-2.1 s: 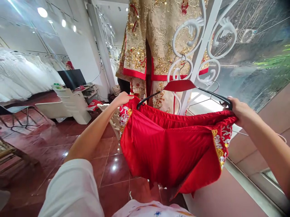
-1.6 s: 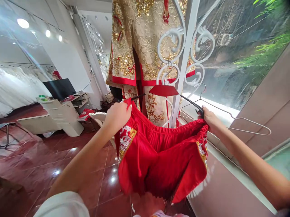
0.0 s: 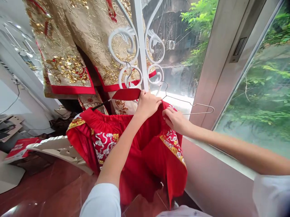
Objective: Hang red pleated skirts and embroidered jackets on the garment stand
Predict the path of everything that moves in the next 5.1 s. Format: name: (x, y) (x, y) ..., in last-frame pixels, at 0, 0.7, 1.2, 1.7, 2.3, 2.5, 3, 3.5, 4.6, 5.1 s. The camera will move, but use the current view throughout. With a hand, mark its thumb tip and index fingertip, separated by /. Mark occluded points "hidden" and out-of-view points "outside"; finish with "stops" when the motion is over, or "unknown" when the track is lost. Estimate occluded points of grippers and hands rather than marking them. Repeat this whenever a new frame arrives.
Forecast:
red pleated skirt: (138, 151) (129, 156) (140, 155) (138, 151) (135, 151) (135, 150) (143, 141) (143, 145) (138, 139) (138, 140)
red and black hanger: (127, 95) (125, 95) (126, 96) (128, 95) (131, 94) (131, 94) (135, 92) (133, 93) stops
left hand: (161, 101)/(160, 103) (128, 105)/(128, 101) (89, 120)/(92, 128) (63, 95)/(50, 102) (127, 89)/(119, 93) (127, 89)/(120, 97) (130, 89)/(125, 98) (133, 102)/(123, 96) (139, 177)/(137, 172) unknown
right hand: (166, 118)/(162, 116) (155, 104)/(154, 105) (126, 97)/(137, 96) (129, 98)/(139, 96) (151, 99)/(152, 99) (161, 99)/(161, 104) (168, 80)/(168, 90) (163, 105)/(161, 95) (146, 153)/(146, 156) (147, 152)/(146, 155)

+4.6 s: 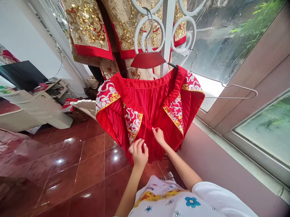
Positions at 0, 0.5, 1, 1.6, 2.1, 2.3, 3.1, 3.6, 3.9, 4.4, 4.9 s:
right hand: (153, 128)/(153, 131) (154, 128)/(153, 130) (154, 123)/(154, 125) (160, 113)/(158, 117) (160, 113)/(159, 116) (161, 117)/(161, 122) (156, 124)/(159, 129) (156, 126)/(160, 131) (156, 126)/(160, 130) (156, 124)/(160, 130) (154, 125)/(157, 129)

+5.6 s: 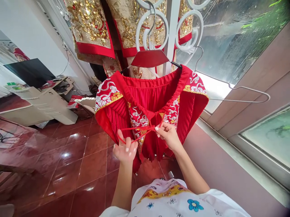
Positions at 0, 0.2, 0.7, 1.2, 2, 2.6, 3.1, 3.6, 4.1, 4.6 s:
red pleated skirt: (150, 116) (150, 115) (151, 117) (152, 119) (154, 122) (154, 121) (154, 123) (154, 122) (153, 122) (152, 125)
left hand: (115, 144)/(122, 135) (110, 137)/(112, 126) (145, 131)/(151, 125) (158, 122)/(157, 124) (159, 101)/(158, 109) (141, 100)/(142, 102) (159, 89)/(158, 90) (155, 94)/(155, 95) (148, 95)/(148, 96) (152, 93)/(149, 92)
right hand: (157, 127)/(161, 132) (161, 124)/(166, 129) (159, 126)/(165, 132) (164, 122)/(165, 123) (162, 98)/(166, 106) (172, 98)/(177, 102) (161, 88)/(157, 91) (158, 89)/(155, 94) (168, 91)/(168, 92) (172, 95)/(176, 96)

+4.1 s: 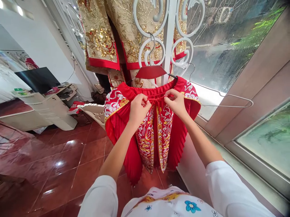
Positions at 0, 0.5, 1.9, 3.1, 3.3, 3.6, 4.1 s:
left hand: (148, 102)/(148, 103) (151, 100)/(149, 99) (126, 94)/(130, 89) (126, 71)/(122, 71) (128, 73)/(125, 72) (130, 79)/(127, 78) (130, 90)/(130, 76)
right hand: (166, 99)/(166, 100) (169, 103)/(172, 104) (179, 88)/(178, 75) (176, 68)/(181, 78) (175, 70)/(176, 79) (164, 72)/(167, 75) (174, 81)/(169, 77)

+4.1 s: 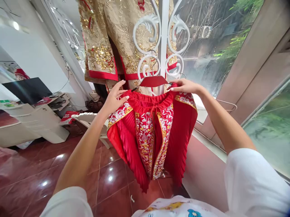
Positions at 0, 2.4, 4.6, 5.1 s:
left hand: (130, 98)/(130, 86) (227, 175)/(230, 176) (191, 210)/(187, 207) (105, 191)/(102, 203)
right hand: (169, 89)/(165, 86) (272, 204)/(258, 180) outside (153, 190)/(141, 173)

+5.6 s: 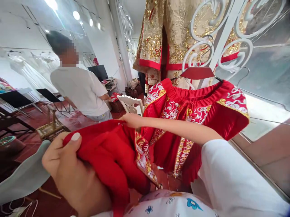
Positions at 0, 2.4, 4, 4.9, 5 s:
red and black hanger: (198, 73) (197, 72) (197, 72) (203, 68) (205, 70)
red embroidered jacket: (118, 163) (173, 107) (179, 106) (187, 95) (186, 96)
left hand: (84, 135)/(82, 145) (182, 82)/(178, 80) (190, 81)/(180, 80) (202, 80)/(205, 76) (202, 83)/(206, 80)
right hand: (123, 123)/(120, 124) (223, 71)/(222, 79) (193, 91)/(189, 93) (200, 81)/(205, 88) (201, 81)/(204, 88)

